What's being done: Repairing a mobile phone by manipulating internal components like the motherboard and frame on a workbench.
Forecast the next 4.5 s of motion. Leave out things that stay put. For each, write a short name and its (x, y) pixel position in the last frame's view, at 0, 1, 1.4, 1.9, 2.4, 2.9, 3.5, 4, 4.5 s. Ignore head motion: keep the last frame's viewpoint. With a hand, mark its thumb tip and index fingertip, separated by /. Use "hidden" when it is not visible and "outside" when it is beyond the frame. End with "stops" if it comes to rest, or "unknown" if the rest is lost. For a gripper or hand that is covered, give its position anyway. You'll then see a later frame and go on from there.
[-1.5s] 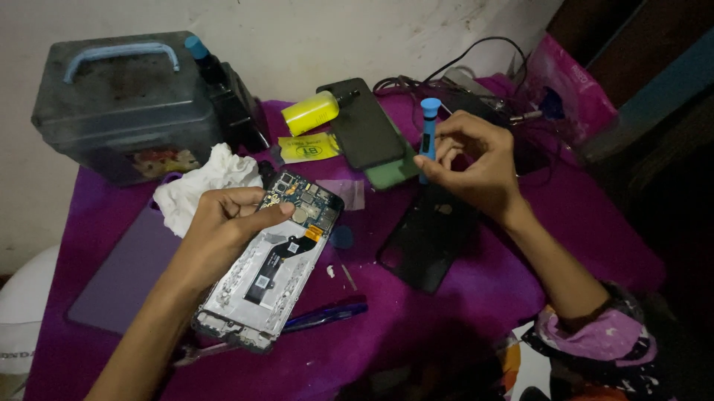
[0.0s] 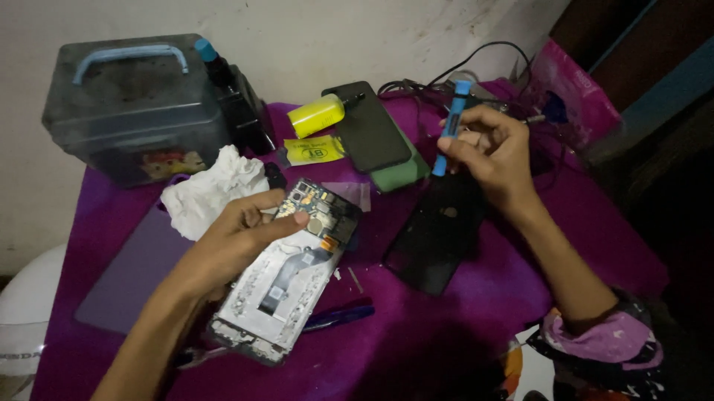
opened phone with exposed motherboard: (287, 271) (264, 276) (271, 275) stops
blue precision screwdriver: (452, 128) (445, 131) (449, 128) (475, 112) (474, 112) (479, 110) stops
left hand: (308, 221)/(296, 236) (291, 237)/(273, 214) (287, 214)/(269, 180) (414, 213)/(414, 207) (450, 220)/(447, 204) (452, 213)/(451, 203) (449, 213)/(453, 208) (439, 227)/(438, 226) (430, 212)/(432, 209)
right hand: (441, 142)/(448, 129) (436, 144)/(441, 129) (437, 138)/(446, 132) (462, 123)/(466, 111) (459, 122)/(465, 111) (463, 121)/(469, 111) stops

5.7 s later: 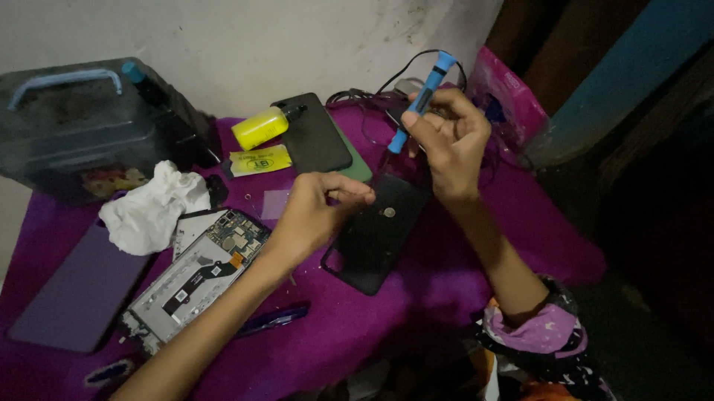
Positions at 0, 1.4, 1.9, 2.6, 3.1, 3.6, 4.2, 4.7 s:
opened phone with exposed motherboard: (197, 280) (197, 280) (197, 280) (197, 280) (197, 280) (197, 280) (197, 280) (227, 269)
blue precision screwdriver: (421, 104) (405, 128) (404, 128) (405, 128) (401, 131) (394, 132) (411, 116) (428, 109)
left hand: (369, 201)/(373, 191) (339, 205)/(343, 197) (340, 207)/(344, 197) (340, 209)/(344, 198) (339, 209)/(343, 199) (328, 205)/(336, 197) (339, 211)/(335, 191) (220, 240)/(217, 239)
right hand: (402, 115)/(412, 104) (386, 148)/(397, 123) (386, 148)/(397, 124) (386, 148)/(400, 125) (382, 152)/(395, 127) (377, 151)/(391, 131) (394, 130)/(408, 115) (413, 125)/(435, 116)

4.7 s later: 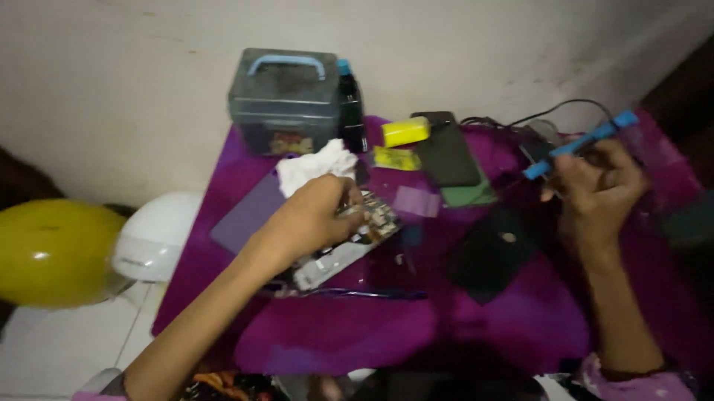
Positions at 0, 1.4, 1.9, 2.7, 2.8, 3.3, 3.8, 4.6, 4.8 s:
opened phone with exposed motherboard: (346, 243) (333, 243) (365, 250) (365, 251) (351, 241) (284, 202) (282, 209) (288, 215) (279, 205)
blue precision screwdriver: (578, 146) (488, 135) (527, 125) (517, 164) (526, 158) (565, 129) (558, 127) (541, 133) (538, 132)
left hand: (360, 216)/(356, 214) (380, 229)/(372, 221) (414, 222)/(408, 219) (399, 225)/(399, 229) (386, 213)/(380, 215) (313, 156)/(298, 171) (318, 159)/(310, 171) (316, 168)/(314, 165) (308, 155)/(295, 164)
right hand: (559, 157)/(582, 154) (477, 144)/(483, 135) (511, 135)/(520, 128) (488, 178)/(507, 161) (500, 171)/(516, 153) (545, 140)/(554, 138) (539, 130)/(557, 133) (525, 136)/(536, 140) (522, 136)/(535, 145)

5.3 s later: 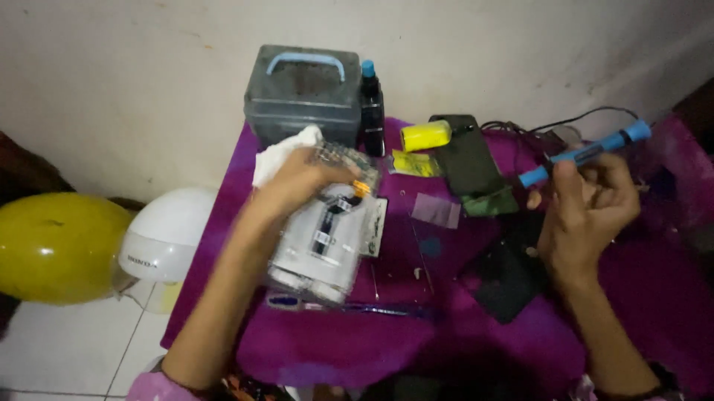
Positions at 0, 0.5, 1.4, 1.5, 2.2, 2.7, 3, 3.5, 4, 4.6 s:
opened phone with exposed motherboard: (326, 225) (401, 274) (400, 278) (400, 277) (403, 279) (404, 278) (403, 278) (402, 278) (399, 272) (400, 272)
blue precision screwdriver: (582, 155) (555, 172) (531, 181) (530, 181) (501, 183) (493, 186) (489, 183) (486, 187) (485, 199) (497, 188)
left hand: (356, 178)/(354, 170) (418, 223)/(426, 228) (422, 232)/(419, 234) (420, 233)/(422, 233) (424, 237)/(425, 234) (426, 239)/(426, 234) (425, 239)/(425, 235) (426, 236)/(423, 233) (422, 227)/(424, 224) (424, 227)/(424, 230)
right hand: (564, 158)/(571, 165) (536, 169)/(541, 174) (507, 186)/(519, 181) (504, 186)/(517, 182) (471, 195)/(491, 183) (462, 204)/(492, 179) (459, 202)/(487, 175) (453, 201)/(480, 187) (450, 214)/(480, 194) (464, 200)/(485, 189)

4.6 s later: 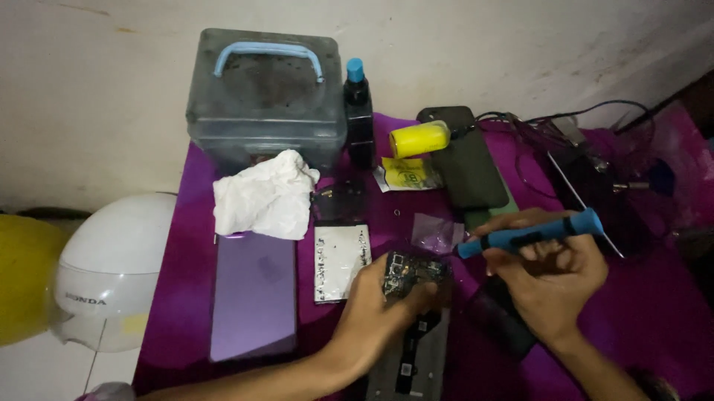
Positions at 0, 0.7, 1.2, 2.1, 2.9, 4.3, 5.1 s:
opened phone with exposed motherboard: (411, 332) (412, 333) (410, 330) (385, 262) (376, 259) (389, 294) (389, 294)
blue precision screwdriver: (527, 235) (557, 239) (586, 213) (582, 215) (584, 212) (578, 214) (573, 214)
small black motherboard cover: (340, 202) (340, 202) (340, 202) hidden hidden (353, 185) (369, 181)
left hand: (439, 281)/(432, 270) (431, 283)/(428, 278) (426, 281)/(429, 260) (383, 203)/(335, 183) (372, 197)/(306, 171) (350, 196)/(358, 182) (357, 200)/(361, 177)
right hand: (486, 247)/(511, 234) (512, 250)/(542, 233) (560, 210)/(564, 212) (551, 213)/(561, 218) (556, 212)/(567, 219) (554, 224)/(561, 217) (551, 224)/(558, 216)

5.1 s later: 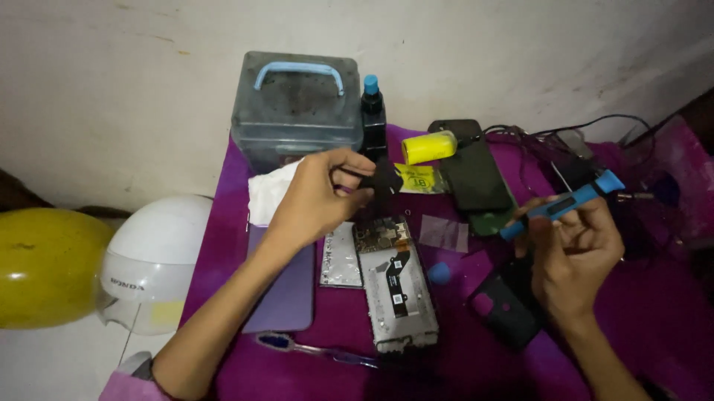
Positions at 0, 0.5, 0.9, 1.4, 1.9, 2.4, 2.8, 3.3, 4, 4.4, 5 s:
opened phone with exposed motherboard: (396, 283) (396, 283) (396, 283) (396, 283) (396, 283) (396, 283) (396, 283) (397, 283) (409, 286) (412, 283) (437, 282)
blue precision screwdriver: (560, 206) (565, 206) (565, 205) (561, 205) (562, 206) (564, 205) (563, 207) (565, 204) (569, 202) (574, 200) (618, 205)
small black motherboard cover: (380, 177) (385, 216) (383, 220) hidden hidden hidden hidden (356, 227) stops
left hand: (370, 193)/(374, 173) (359, 204)/(388, 194) (355, 208)/(350, 216) (321, 186)/(351, 146) (356, 192)/(358, 208) (346, 228)/(356, 231) (333, 246)/(350, 235) (353, 278)/(364, 218) (396, 246)/(381, 222) (400, 240)/(389, 216) (425, 230)/(428, 225)
right hand: (540, 214)/(548, 209) (542, 209)/(550, 214) (542, 213)/(553, 209) (539, 210)/(553, 210) (541, 209)/(551, 213) (544, 208)/(555, 212) (540, 209)/(550, 214) (544, 208)/(554, 212) (546, 211)/(559, 206) (552, 203)/(557, 206) (601, 210)/(604, 202)

